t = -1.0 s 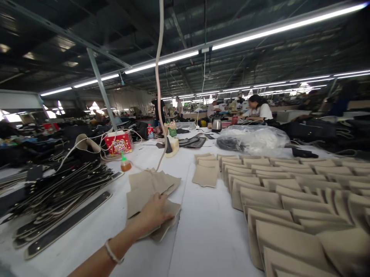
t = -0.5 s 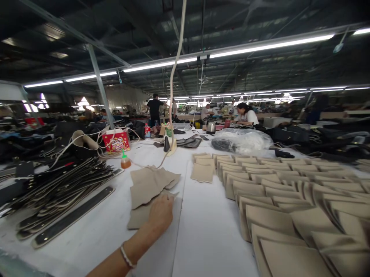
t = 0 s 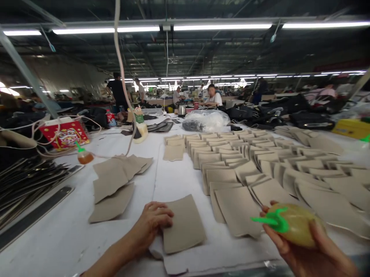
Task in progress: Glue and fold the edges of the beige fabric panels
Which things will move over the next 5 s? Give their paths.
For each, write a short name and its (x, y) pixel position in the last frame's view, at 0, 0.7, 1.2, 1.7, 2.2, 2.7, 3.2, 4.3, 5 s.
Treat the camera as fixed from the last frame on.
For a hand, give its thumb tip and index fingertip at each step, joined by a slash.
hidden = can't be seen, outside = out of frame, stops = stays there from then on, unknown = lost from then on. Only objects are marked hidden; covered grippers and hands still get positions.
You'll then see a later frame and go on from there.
beige fabric panel: (182, 223) (175, 220) (167, 214) (164, 210) (166, 213) stops
yellow glue bottle with green nozzle: (294, 225) (267, 223) (262, 221) (248, 214) (219, 206) (214, 205) (216, 203) (219, 208) (219, 203)
left hand: (160, 223)/(171, 227) (194, 229)/(190, 212) (183, 227)/(184, 215) (174, 214)/(181, 214) (177, 216)/(190, 213) (177, 214)/(191, 209) (178, 214)/(190, 207) stops
right hand: (303, 220)/(283, 209) (270, 219)/(265, 206) (263, 217)/(263, 203) (246, 212)/(252, 197) (211, 207)/(218, 189) (207, 208)/(213, 190) (211, 206)/(215, 189) (214, 211)/(218, 195) (214, 205)/(221, 191)

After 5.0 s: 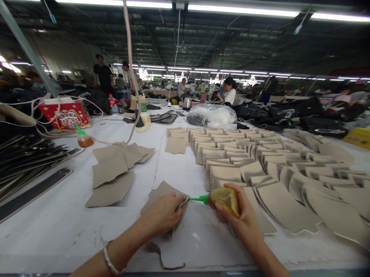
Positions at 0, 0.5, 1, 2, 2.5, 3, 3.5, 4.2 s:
yellow glue bottle with green nozzle: (223, 201) (222, 217) (220, 222) (219, 228) (220, 218) (221, 219) (251, 214) (234, 208)
right hand: (218, 202)/(226, 188) (218, 214)/(223, 198) (215, 223)/(221, 204) (214, 229)/(220, 208) (216, 219)/(222, 201) (216, 217)/(223, 200) (256, 205)/(248, 202) (235, 205)/(237, 196)

